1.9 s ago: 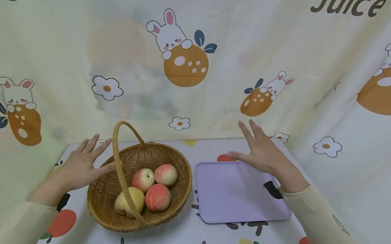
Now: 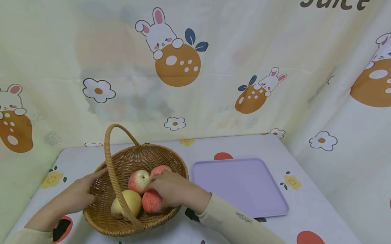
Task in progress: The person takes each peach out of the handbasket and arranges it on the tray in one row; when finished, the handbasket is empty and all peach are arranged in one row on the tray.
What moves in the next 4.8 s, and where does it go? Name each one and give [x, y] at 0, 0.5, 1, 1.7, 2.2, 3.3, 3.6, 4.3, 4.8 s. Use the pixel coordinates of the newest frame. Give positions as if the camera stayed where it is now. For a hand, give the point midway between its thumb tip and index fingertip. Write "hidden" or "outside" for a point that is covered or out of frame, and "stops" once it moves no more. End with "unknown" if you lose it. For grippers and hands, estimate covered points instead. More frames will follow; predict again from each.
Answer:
red peach: [153, 201] [152, 199] [178, 169] [208, 163] [205, 179] stops
right hand: [160, 198] [159, 196] [184, 168] [212, 162] [207, 180] [175, 157] [159, 168] [163, 177] [162, 175]

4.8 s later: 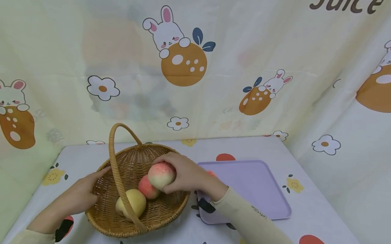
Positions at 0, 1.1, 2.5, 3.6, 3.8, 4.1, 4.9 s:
pink and cream peach: [162, 176] [217, 161] [228, 180] stops
red and cream peach: [149, 187] [149, 187] [149, 187] [149, 187] [149, 187] [148, 190] [153, 197]
right hand: [166, 175] [220, 159] [231, 179] [153, 179] [151, 182] [155, 194] [161, 194]

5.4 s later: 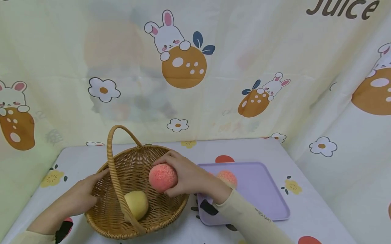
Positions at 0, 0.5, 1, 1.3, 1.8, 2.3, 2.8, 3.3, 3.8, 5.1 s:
red and cream peach: [163, 177] [211, 167] [241, 165] [248, 172] [247, 181] stops
right hand: [168, 177] [212, 165] [240, 161] [246, 170] [245, 181] [248, 179] [227, 163] [165, 174] [140, 197] [149, 203]

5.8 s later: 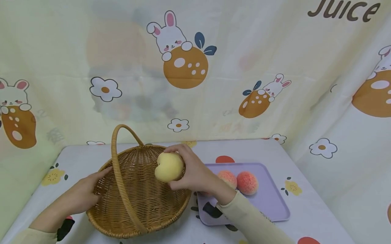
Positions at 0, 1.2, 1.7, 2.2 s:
yellow peach: [169, 167] [245, 161] [267, 165] [269, 178]
right hand: [174, 167] [251, 156] [271, 161] [272, 173]

